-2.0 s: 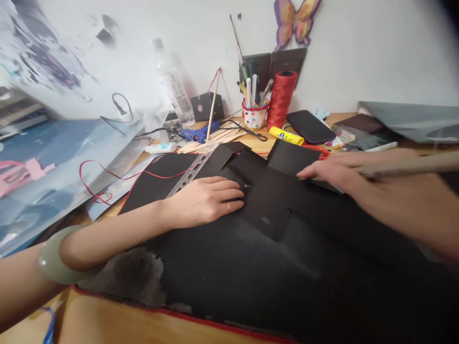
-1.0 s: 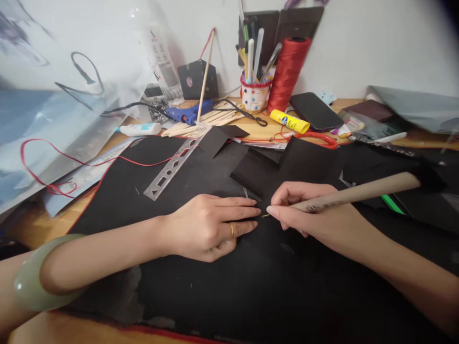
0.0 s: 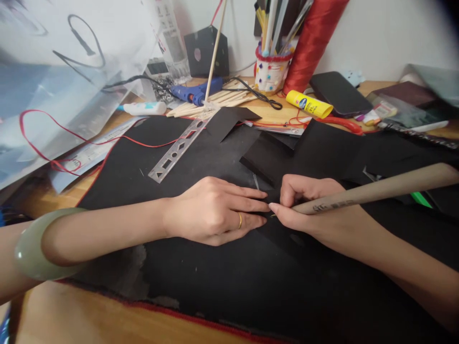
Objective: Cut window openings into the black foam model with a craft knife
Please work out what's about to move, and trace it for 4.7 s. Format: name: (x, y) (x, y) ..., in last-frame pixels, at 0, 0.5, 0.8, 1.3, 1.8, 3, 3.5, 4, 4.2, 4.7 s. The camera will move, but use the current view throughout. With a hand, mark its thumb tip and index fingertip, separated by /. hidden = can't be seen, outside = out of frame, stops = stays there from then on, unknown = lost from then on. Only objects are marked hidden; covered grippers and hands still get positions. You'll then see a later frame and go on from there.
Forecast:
craft knife with beige handle: (355, 196) (348, 194) (348, 202) (342, 206) (341, 211) (347, 219) (347, 218) (355, 205) (400, 173) hidden
black cross-shaped foam sheet: (293, 183) (293, 183) (293, 183) (293, 183) (293, 183) (293, 183) (293, 183) (293, 183) (293, 183) (330, 170)
left hand: (254, 227)/(265, 224) (253, 227)/(266, 226) (253, 228)/(266, 227) (253, 228)/(266, 227) (251, 227)/(265, 227) (252, 229)/(266, 225) (249, 229)/(266, 225) (252, 243)/(268, 229) (254, 244)/(272, 227) (297, 197)/(302, 197)
right hand: (275, 207)/(296, 214) (276, 209)/(294, 210) (276, 207)/(294, 214) (278, 208)/(297, 215) (278, 210)/(300, 217) (287, 216)/(308, 224) (290, 217)/(310, 225) (286, 212)/(311, 218) (307, 181)/(344, 192) outside/(399, 133)

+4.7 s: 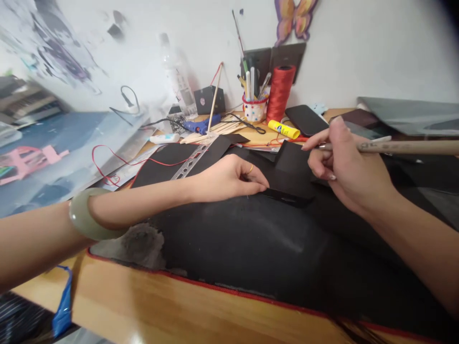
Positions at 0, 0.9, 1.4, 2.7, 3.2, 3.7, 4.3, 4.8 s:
craft knife with beige handle: (387, 147) (401, 155) (362, 181) (327, 196) (322, 200) (320, 190) (321, 198) (318, 202)
black cross-shaped foam sheet: (290, 174) (282, 192) (258, 184) (253, 183) stops
left hand: (263, 189)/(268, 190) (282, 244)/(287, 246) (278, 248)/(283, 227) (277, 271)/(276, 236) (277, 265)/(276, 237) (270, 249)/(278, 225) (266, 248)/(276, 226) (278, 263)/(275, 227)
right hand: (330, 121)/(307, 149) (320, 144)/(300, 154) (288, 179)/(299, 183) (275, 201)/(291, 208) (272, 202)/(286, 209) (267, 199)/(287, 209) (271, 201)/(290, 208) (273, 201)/(290, 210)

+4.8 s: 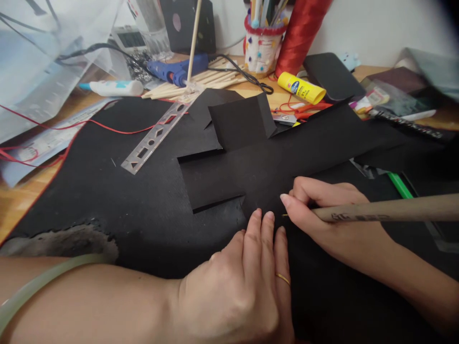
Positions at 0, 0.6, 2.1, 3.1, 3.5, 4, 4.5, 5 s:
craft knife with beige handle: (369, 212) (369, 211) (372, 189) (442, 202) outside (438, 190) (436, 193) (432, 200)
black cross-shaped foam sheet: (256, 170) (256, 170) (262, 169) (256, 203) (253, 218) stops
left hand: (294, 300)/(287, 239) (283, 288)/(287, 238) (221, 157)/(234, 146) unknown
right hand: (285, 198)/(314, 216) (287, 198)/(318, 217) (287, 202)/(317, 220) (332, 183)/(326, 194) (341, 174)/(360, 189) (327, 183)/(353, 197) stops

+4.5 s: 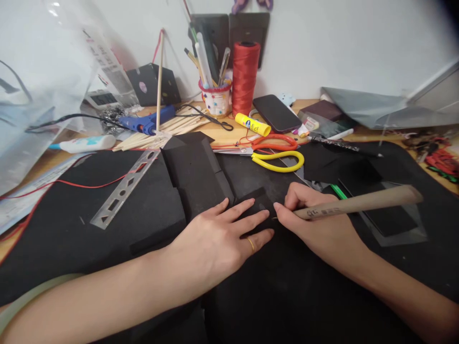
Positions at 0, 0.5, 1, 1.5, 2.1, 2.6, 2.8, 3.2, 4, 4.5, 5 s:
craft knife with beige handle: (346, 205) (345, 211) (353, 224) (361, 229) (357, 231) (352, 231) (353, 232) (354, 231) (370, 200) (390, 200) (417, 203)
black cross-shaped foam sheet: (225, 250) (225, 250) (225, 250) (225, 250) (225, 250) (225, 250) (225, 250) (225, 250) (230, 253) (234, 267) (247, 319)
left hand: (253, 242)/(272, 234) (253, 241)/(272, 230) (252, 242)/(271, 231) (253, 240)/(270, 228) (253, 240)/(271, 228) (254, 238)/(270, 229) (253, 238)/(270, 228) (252, 240)/(270, 229) (256, 211)/(274, 191) (265, 202)/(250, 197) (231, 234)/(227, 225)
right hand: (279, 206)/(297, 217) (279, 207)/(297, 218) (282, 210)/(299, 222) (284, 213)/(300, 223) (286, 216)/(303, 224) (290, 220)/(305, 228) (292, 222)/(308, 230) (293, 223)/(309, 230) (298, 199)/(322, 213) (318, 188)/(341, 209) (308, 191)/(337, 213)

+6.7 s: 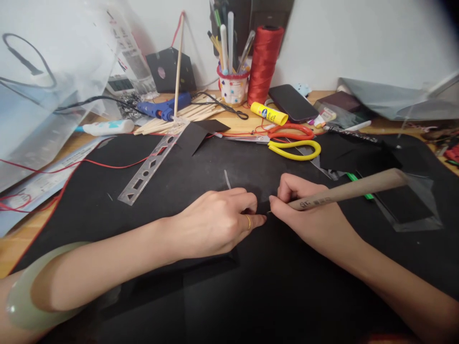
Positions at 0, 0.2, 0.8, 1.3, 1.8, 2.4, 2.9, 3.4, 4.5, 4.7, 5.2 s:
craft knife with beige handle: (337, 194) (342, 200) (349, 203) (350, 201) (339, 189) (342, 186) (339, 180) (379, 194) (396, 208) (380, 215) (365, 210)
black cross-shaped foam sheet: (257, 285) (257, 285) (257, 285) (257, 285) (257, 285) (257, 285) (257, 285) (257, 285) (257, 262) (257, 261) (261, 239)
left hand: (257, 223)/(259, 224) (256, 224)/(262, 224) (255, 223)/(262, 223) (257, 224)/(264, 220) (264, 224)/(263, 212) (257, 216)/(261, 217) (255, 218)/(258, 216) (234, 181)/(236, 171) (245, 207)/(266, 184) (245, 211)/(273, 191) (248, 200)/(263, 179)
right hand: (274, 200)/(293, 207) (275, 201)/(295, 208) (282, 204)/(301, 209) (284, 205)/(302, 211) (280, 201)/(298, 208) (281, 193)/(299, 203) (281, 185)/(297, 202) (297, 172)/(292, 187) (310, 185)/(309, 173) (303, 191)/(303, 176) (315, 177)/(312, 165)

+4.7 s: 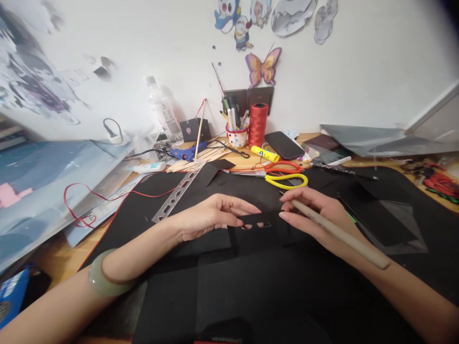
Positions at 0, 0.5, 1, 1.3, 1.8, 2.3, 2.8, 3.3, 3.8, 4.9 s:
craft knife with beige handle: (334, 229) (328, 227) (375, 201) (328, 206) (301, 201) (297, 198) (302, 205) (303, 205) (296, 198) (303, 205)
black cross-shaped foam sheet: (255, 271) (259, 256) (261, 248) stops
left hand: (243, 227)/(262, 213) (246, 221)/(258, 205) (253, 254)/(261, 248) (261, 264)/(265, 245) (259, 251)/(264, 240) (255, 252)/(265, 246) (249, 249)/(260, 242) (251, 256)/(257, 248) (256, 244)/(261, 239) (262, 248)/(266, 233)
right hand: (284, 213)/(284, 202) (292, 203)/(290, 194) (307, 189)/(301, 187) (280, 207)/(295, 215) (262, 208)/(273, 210) (261, 199)/(270, 203) (261, 206)/(271, 210) (264, 207)/(274, 212) (261, 202)/(272, 208) (268, 210)/(275, 210)

